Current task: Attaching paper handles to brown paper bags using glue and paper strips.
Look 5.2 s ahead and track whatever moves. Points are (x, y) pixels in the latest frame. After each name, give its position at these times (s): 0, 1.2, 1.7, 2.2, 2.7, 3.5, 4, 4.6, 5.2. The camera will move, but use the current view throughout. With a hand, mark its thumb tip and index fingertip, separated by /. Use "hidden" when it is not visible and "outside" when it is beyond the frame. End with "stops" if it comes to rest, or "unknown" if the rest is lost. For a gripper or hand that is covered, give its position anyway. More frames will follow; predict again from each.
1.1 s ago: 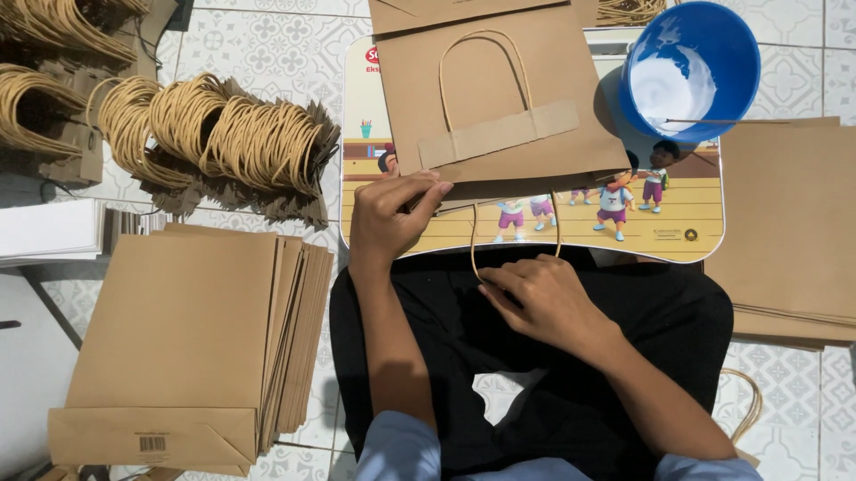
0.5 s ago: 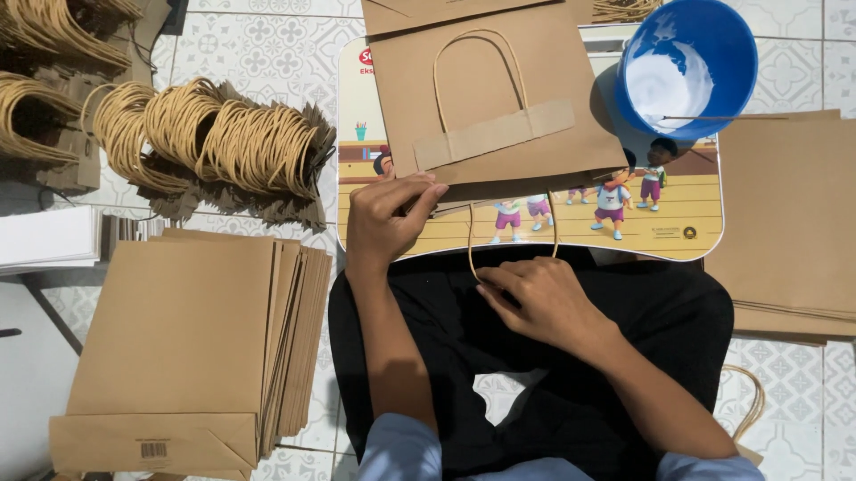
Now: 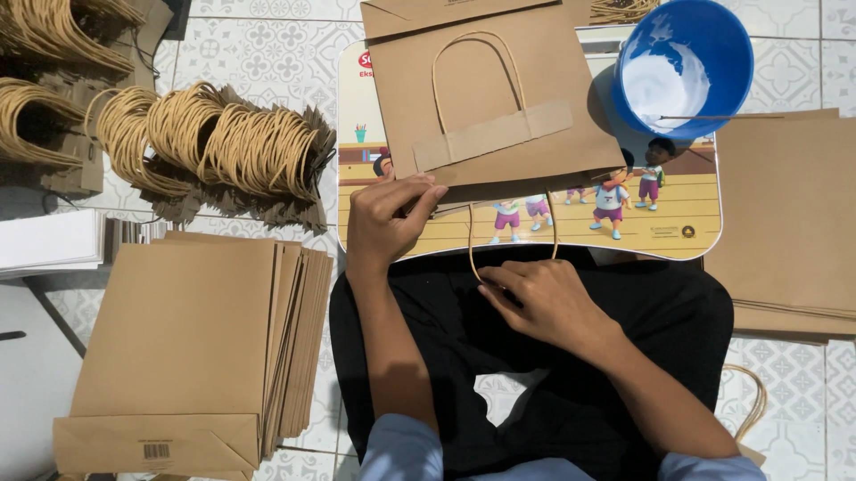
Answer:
twisted paper handle with strip: (514, 242) (484, 278) stops
left hand: (445, 185)/(435, 194) (446, 209)/(434, 198) (456, 247)/(459, 192) (462, 223)/(462, 165) (450, 230)/(460, 166) (461, 221)/(472, 166) (472, 212)/(471, 166) (453, 210)/(458, 165) (456, 218)/(470, 177)
right hand: (490, 288)/(484, 278) (536, 196)/(539, 168) (485, 216)/(479, 177) (471, 219)/(467, 177) (537, 199)/(533, 162) (542, 191)/(544, 154) (481, 214)/(479, 174) stops

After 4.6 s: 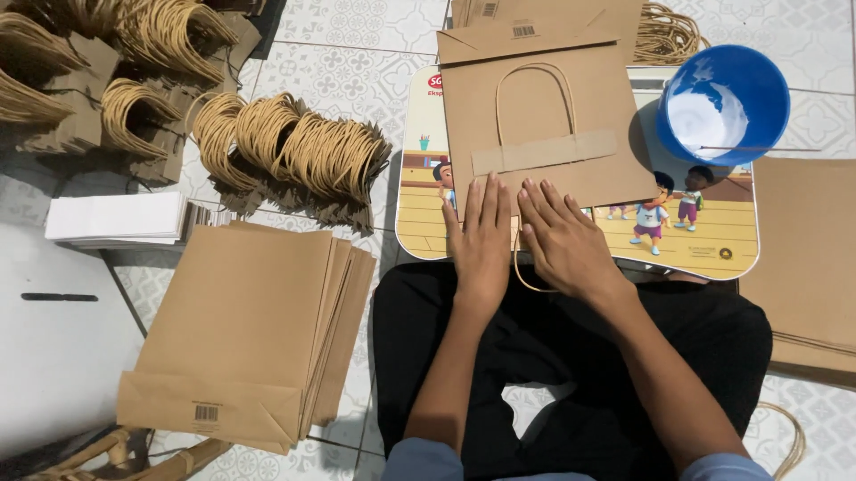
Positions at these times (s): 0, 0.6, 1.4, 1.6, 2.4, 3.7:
left hand: (498, 226)/(506, 185) (500, 233)/(516, 196) (510, 232)/(517, 189) (509, 236)/(521, 188) (506, 233)/(520, 190) (505, 249)/(517, 197)
right hand: (527, 229)/(522, 193) (529, 231)/(520, 196) (617, 214)/(603, 192) (604, 213)/(601, 186) (594, 208)/(598, 178) (554, 219)/(572, 187)

